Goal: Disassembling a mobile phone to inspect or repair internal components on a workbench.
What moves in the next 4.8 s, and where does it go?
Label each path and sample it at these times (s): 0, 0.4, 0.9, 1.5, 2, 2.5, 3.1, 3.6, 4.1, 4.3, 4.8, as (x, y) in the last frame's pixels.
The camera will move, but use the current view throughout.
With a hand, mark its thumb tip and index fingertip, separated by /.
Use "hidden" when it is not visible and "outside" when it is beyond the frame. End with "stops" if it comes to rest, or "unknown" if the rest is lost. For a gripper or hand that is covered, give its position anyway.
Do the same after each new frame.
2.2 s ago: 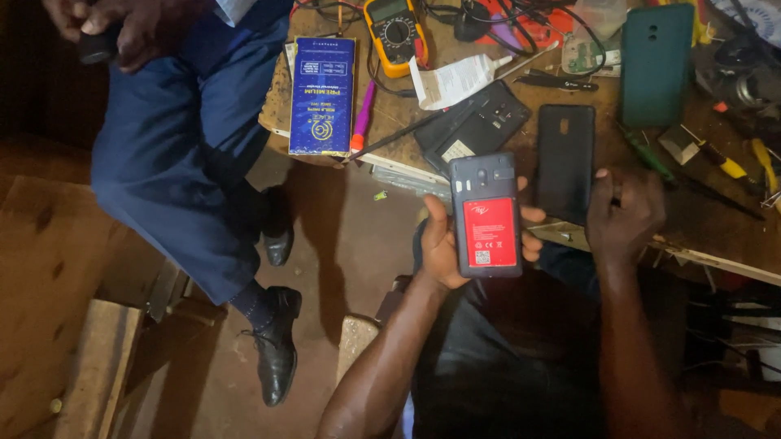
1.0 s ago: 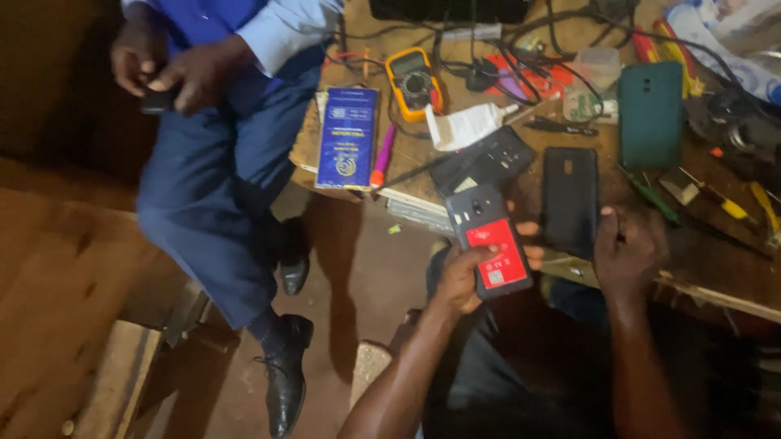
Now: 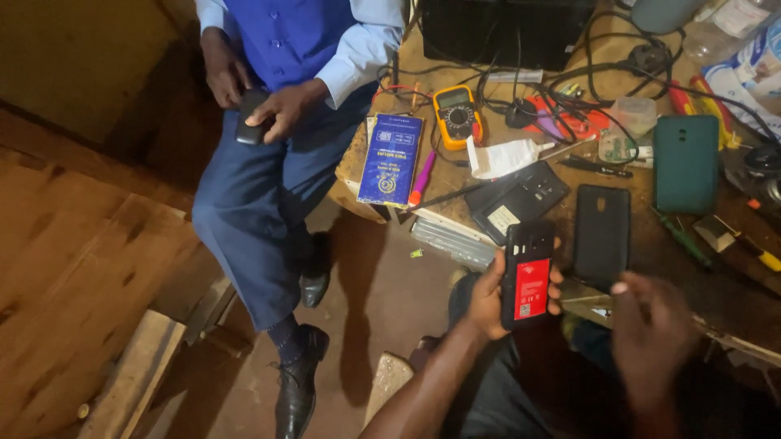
black smartphone with red battery: (528, 276) (538, 287) (547, 269) (549, 262) (553, 271) stops
left hand: (500, 253)/(555, 242) (533, 278)/(541, 240) (541, 285)/(549, 242) (547, 292)/(546, 237) (559, 306)/(546, 238) (559, 310)/(548, 238) (560, 309)/(547, 233) (558, 309)/(543, 237) stops
right hand: (611, 293)/(608, 286) (530, 319)/(544, 299) (536, 311)/(555, 292) (542, 307)/(559, 290) (578, 298)/(574, 292) (576, 298)/(570, 301) stops

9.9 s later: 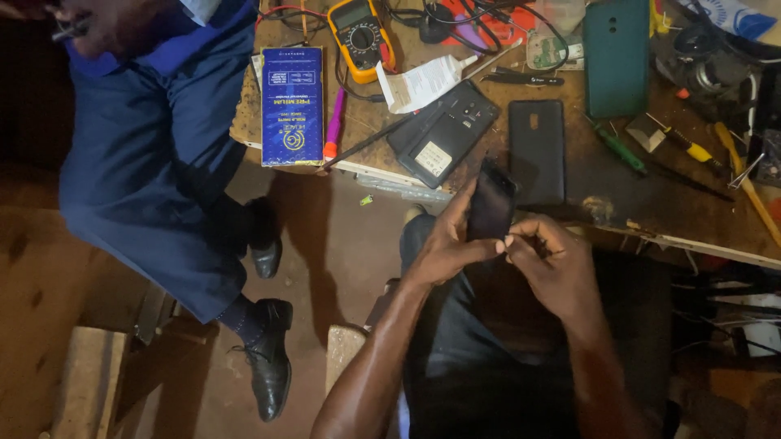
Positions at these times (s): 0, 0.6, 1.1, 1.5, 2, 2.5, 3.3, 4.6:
left hand: (497, 245)/(474, 176) (499, 243)/(478, 172) (503, 246)/(487, 174) (501, 247)/(484, 174) (506, 249)/(488, 174) (502, 247)/(482, 174) (510, 248)/(486, 170) (517, 248)/(487, 175)
right hand: (514, 235)/(509, 237) (514, 235)/(509, 237) (515, 237)/(511, 235) (515, 238)/(510, 237) (515, 239)/(508, 238) (515, 237)/(511, 240) (521, 241)/(517, 237) (527, 232)/(524, 228)

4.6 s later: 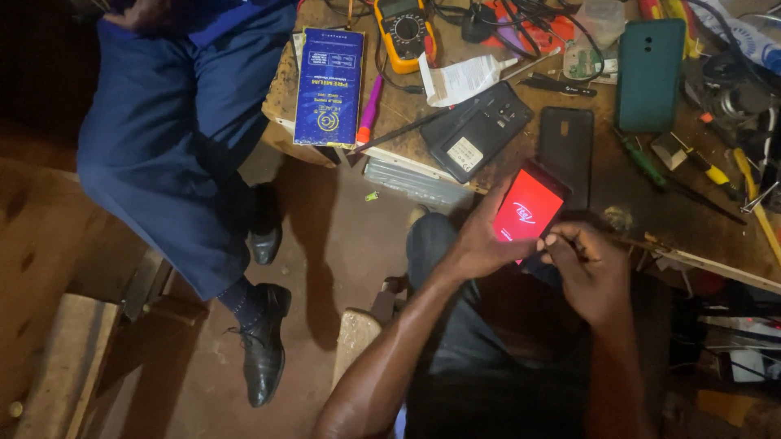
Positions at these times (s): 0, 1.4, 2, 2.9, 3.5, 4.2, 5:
black smartphone with red battery: (525, 213) (530, 211) (530, 212) (528, 213) (520, 212) (500, 219) (499, 225)
left hand: (550, 248)/(521, 176) (539, 238)/(522, 180) (550, 241)/(511, 170) (551, 245)/(513, 172) (548, 239)/(514, 175) (475, 190)/(533, 185) (457, 190)/(555, 195)
right hand: (555, 235)/(551, 231) (642, 183)/(636, 185) (633, 175)/(625, 186) (629, 172)/(623, 197) stops

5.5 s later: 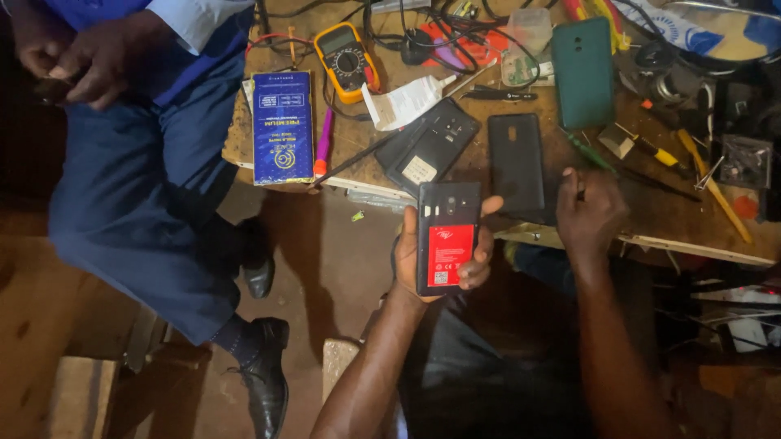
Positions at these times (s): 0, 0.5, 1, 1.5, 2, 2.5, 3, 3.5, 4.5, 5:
black smartphone with red battery: (448, 238) (440, 227) (444, 232) (449, 234) (454, 236) (461, 235) stops
left hand: (402, 209)/(497, 198) (398, 203)/(489, 189) (402, 204)/(493, 192) (407, 207)/(494, 195) (415, 215)/(494, 195) (439, 230)/(488, 193) (443, 239)/(488, 193) (444, 238)/(490, 193) (444, 234)/(490, 194) (439, 221)/(492, 197)

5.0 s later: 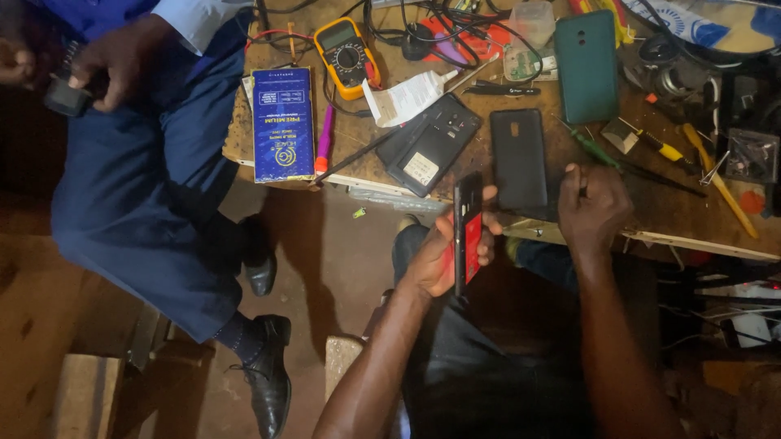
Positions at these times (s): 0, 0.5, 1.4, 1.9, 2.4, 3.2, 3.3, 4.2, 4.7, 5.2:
black smartphone with red battery: (467, 233) (456, 234) (450, 235) (450, 235) (450, 235) (449, 229) (452, 232) (463, 224) (450, 228) (444, 229)
left hand: (440, 220)/(493, 195) (416, 207)/(500, 195) (409, 206)/(499, 195) (409, 207)/(501, 194) (410, 204)/(501, 193) (414, 206)/(487, 194) (422, 214)/(484, 194) (444, 214)/(471, 181) (418, 211)/(482, 185) (406, 208)/(491, 192)

